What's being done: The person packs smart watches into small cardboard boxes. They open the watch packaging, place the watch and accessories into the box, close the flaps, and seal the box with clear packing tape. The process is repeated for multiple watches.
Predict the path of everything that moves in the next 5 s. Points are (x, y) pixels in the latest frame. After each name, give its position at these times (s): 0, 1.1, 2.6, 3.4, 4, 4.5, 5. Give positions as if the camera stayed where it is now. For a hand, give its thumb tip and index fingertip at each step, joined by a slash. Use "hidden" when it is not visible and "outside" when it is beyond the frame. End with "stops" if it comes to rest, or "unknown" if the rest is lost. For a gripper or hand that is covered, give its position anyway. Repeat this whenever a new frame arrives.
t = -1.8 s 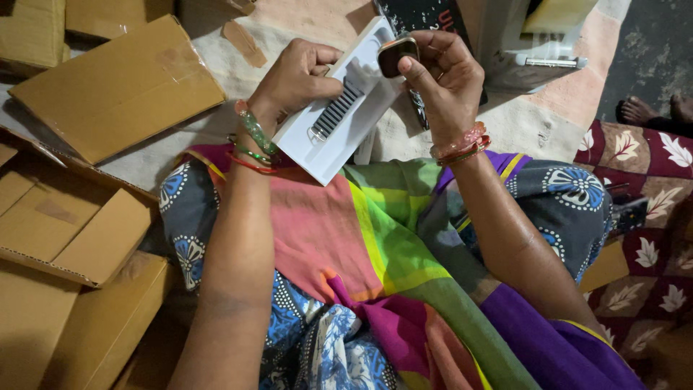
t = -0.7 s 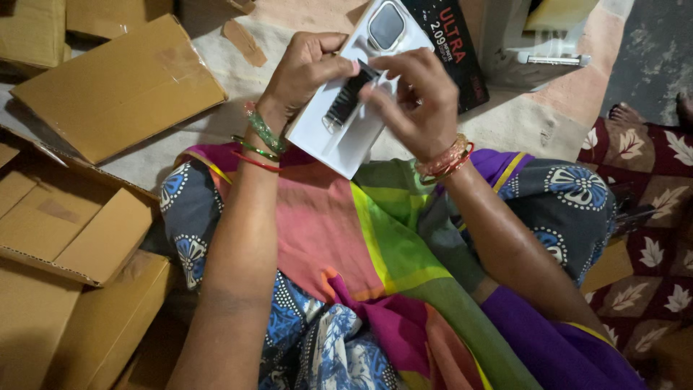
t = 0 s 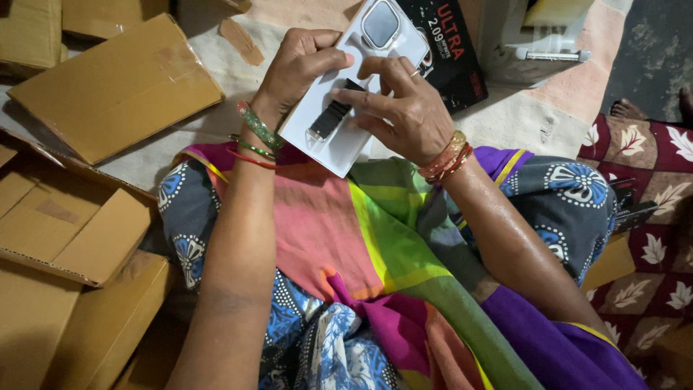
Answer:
white plastic watch tray: (352, 88) (310, 48) (371, 52) (374, 56) (377, 61) stops
black strap with buckle: (334, 113) (355, 131) (431, 62) (444, 33) (405, 43) (405, 44) (418, 50)
long black watch strap: hidden (359, 102) (396, 40) (392, 49) (395, 72) (394, 74) (395, 58)
left hand: (346, 60)/(352, 67) (277, 2)/(267, 26) (336, 7)/(347, 13) (344, 14)/(352, 23) (352, 18)/(360, 30) stops
right hand: (354, 123)/(337, 97) (337, 146)/(375, 141) (400, 65)/(404, 81) (444, 41)/(447, 44) (413, 54)/(418, 54) (415, 50)/(414, 59) (436, 40)/(435, 56)

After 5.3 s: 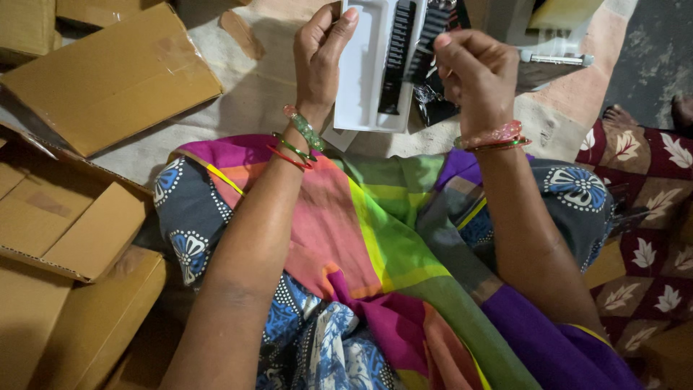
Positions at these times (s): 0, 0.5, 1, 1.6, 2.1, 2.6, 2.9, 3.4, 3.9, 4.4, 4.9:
white plastic watch tray: (375, 60) (375, 62) (314, 34) (344, 34) (391, 60) (331, 34) (334, 36) (357, 41) (393, 58) (345, 32) (362, 51)
black strap with buckle: (428, 43) (403, 42) (337, 18) (363, 25) (410, 34) (353, 16) (355, 18) (371, 16) (420, 19) (362, 8) hidden
long black watch strap: (396, 57) (393, 81) (346, 49) (369, 60) (365, 53) (361, 46) (362, 50) (379, 58) (376, 48) (372, 39) hidden
white charging cable: (410, 108) (399, 101) (388, 93) (439, 39) (377, 65) (326, 33) (325, 35) (346, 42) (388, 73) (355, 67) (356, 48)
white paper manual: (341, 139) (341, 139) (341, 139) (341, 139) (341, 139) (341, 139) (347, 123) (439, 56) (404, 47) (338, 22) (369, 37)
black smart watch box cover: (441, 60) (441, 60) (441, 60) (441, 60) (441, 60) (441, 60) (441, 60) (441, 60) (441, 60) (432, 37) (404, 45)
left hand: (349, 12)/(356, 30) (354, 13)/(362, 29) outside/(258, 20) outside/(300, 3) (364, 19)/(366, 40) outside/(271, 3) outside/(265, 10) outside/(311, 6) (363, 20)/(373, 29) outside outside/(336, 6)
right hand: (444, 38)/(439, 49) (405, 56)/(422, 36) (393, 103)/(386, 92) (411, 69)/(437, 53) (369, 94)/(393, 71) (392, 100)/(376, 75) (360, 126)/(342, 101) (444, 40)/(464, 42) (410, 49)/(420, 47) (413, 97)/(457, 12) (390, 71)/(438, 4)

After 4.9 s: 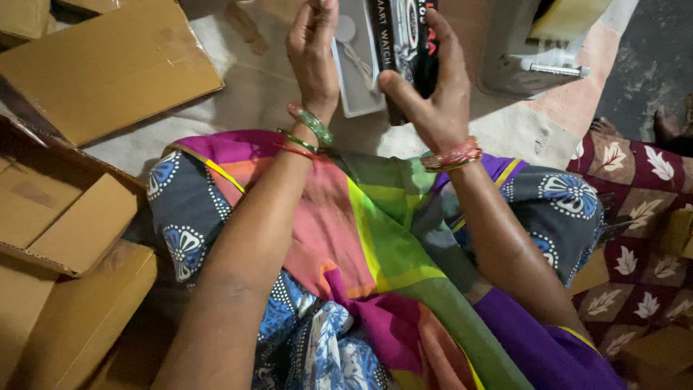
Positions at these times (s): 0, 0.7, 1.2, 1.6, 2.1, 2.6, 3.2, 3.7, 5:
black smart watch box cover: (408, 49) (359, 62) (356, 47) (433, 32) (461, 34) (513, 61) (470, 54) (484, 44) (601, 58)
small brown cardboard box: (109, 68) (109, 68) (109, 68) (106, 75) (119, 71) (357, 112) (436, 161) (436, 132) (398, 128)
left hand: (325, 6)/(336, 14) (311, 11)/(356, 7) outside (210, 62)/(214, 56) (137, 71)/(132, 53) (349, 108)/(311, 49) (428, 183)/(428, 55) (427, 98)/outside (415, 84)/(386, 22)
right hand: (389, 78)/(435, 16) (344, 126)/(377, 41) (387, 66)/(390, 57) (449, 58)/(453, 45) (481, 53)/(489, 42) (551, 72)/(555, 42) (489, 72)/(494, 58) (539, 65)/(550, 31) outside

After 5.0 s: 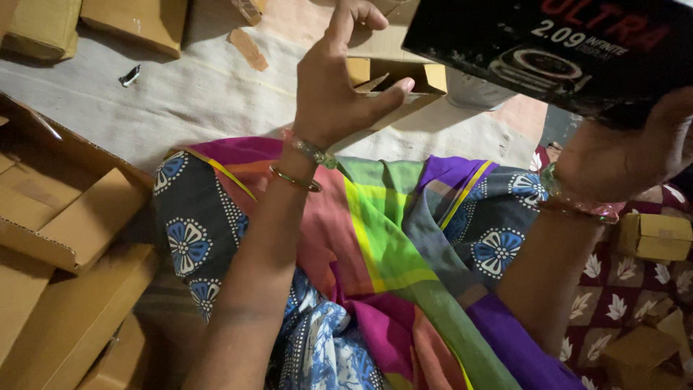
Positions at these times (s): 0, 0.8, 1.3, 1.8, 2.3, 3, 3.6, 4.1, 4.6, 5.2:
black smart watch box cover: (558, 49) (537, 95) (499, 108) (395, 60) (393, 40) hidden hidden hidden hidden hidden
small brown cardboard box: (392, 78) (441, 76) (431, 81) (385, 65) (387, 50) (403, 48) (401, 48) (400, 55) (394, 62) (393, 69)
left hand: (404, 78)/(377, 24) (392, 95)/(412, 60) (390, 99)/(412, 51) (326, 26)/(371, 4) (353, 38)/outside (372, 43)/(359, 13) (366, 39)/(366, 30) (400, 76)/(374, 32) (392, 67)/(382, 52) (391, 65)/(377, 50)
right hand: (683, 100)/(682, 71) (658, 129)/outside (539, 126)/(577, 72) (459, 56)/(477, 17) (438, 39)/(451, 2) (445, 32)/(447, 22) (437, 36)/(436, 26) (409, 77)/(428, 49) (403, 72)/(412, 57) (524, 65)/(525, 66)

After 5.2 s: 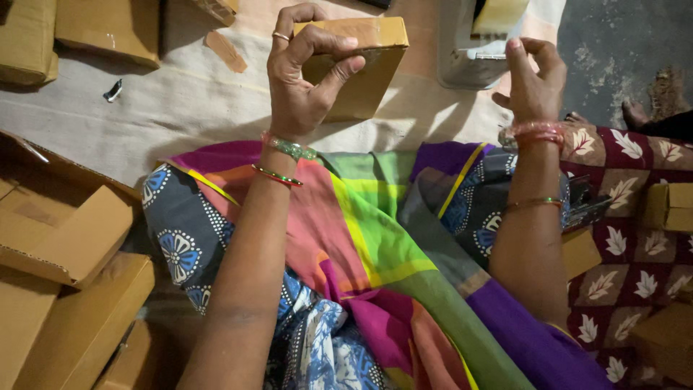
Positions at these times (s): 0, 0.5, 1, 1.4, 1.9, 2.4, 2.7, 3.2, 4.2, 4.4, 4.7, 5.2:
small brown cardboard box: (352, 67) (352, 67) (349, 66) (349, 63) (349, 62) (353, 61) (347, 60) (348, 61) (356, 68) (359, 68) (374, 52) (329, 71)
left hand: (363, 60)/(346, 46) (362, 59)/(346, 42) (357, 57)/(340, 42) (360, 54)/(343, 35) (360, 53)/(344, 35) (358, 57)/(345, 29) (352, 77)/(342, 30) (359, 58)/(346, 36) (369, 63)/(360, 33) (373, 66)/(362, 41) (368, 92)/(347, 29) (287, 59)/(263, 48)
right hand: (511, 46)/(514, 47) (529, 52)/(522, 58) (488, 74)/(492, 79) (495, 83)/(497, 80) (494, 70)/(497, 77) (477, 63)/(478, 66) (378, 75)/(389, 67) (360, 46)/(370, 40) (377, 55)/(373, 39) (376, 58)/(372, 47) (402, 46)/(413, 12) (397, 90)/(411, 50)

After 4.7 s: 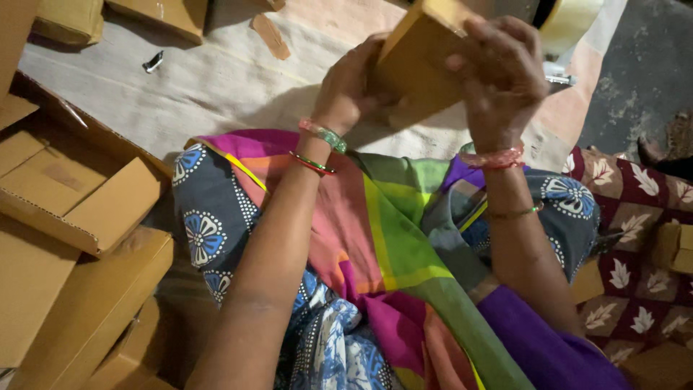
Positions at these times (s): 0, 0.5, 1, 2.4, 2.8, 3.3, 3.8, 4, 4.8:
small brown cardboard box: (428, 60) (367, 72) (370, 71) (366, 70) (381, 78) (379, 90) (381, 91) (379, 89) (381, 96)
left hand: (411, 99)/(402, 33) (328, 54)/(305, 39) (328, 56)/(309, 46) (326, 29)/(310, 41) (297, 18)/(300, 33) (336, 41)/(323, 52) (344, 45)/(307, 40) (352, 51)/(305, 44) (322, 41)/(320, 59)
right hand: (458, 58)/(479, 26) (431, 100)/(452, 62) (418, 116)/(443, 63) (392, 71)/(438, 35) (474, 54)/(464, 57) (324, 113)/(327, 69) (403, 97)/(452, 55) (404, 97)/(451, 56) (421, 114)/(452, 83)

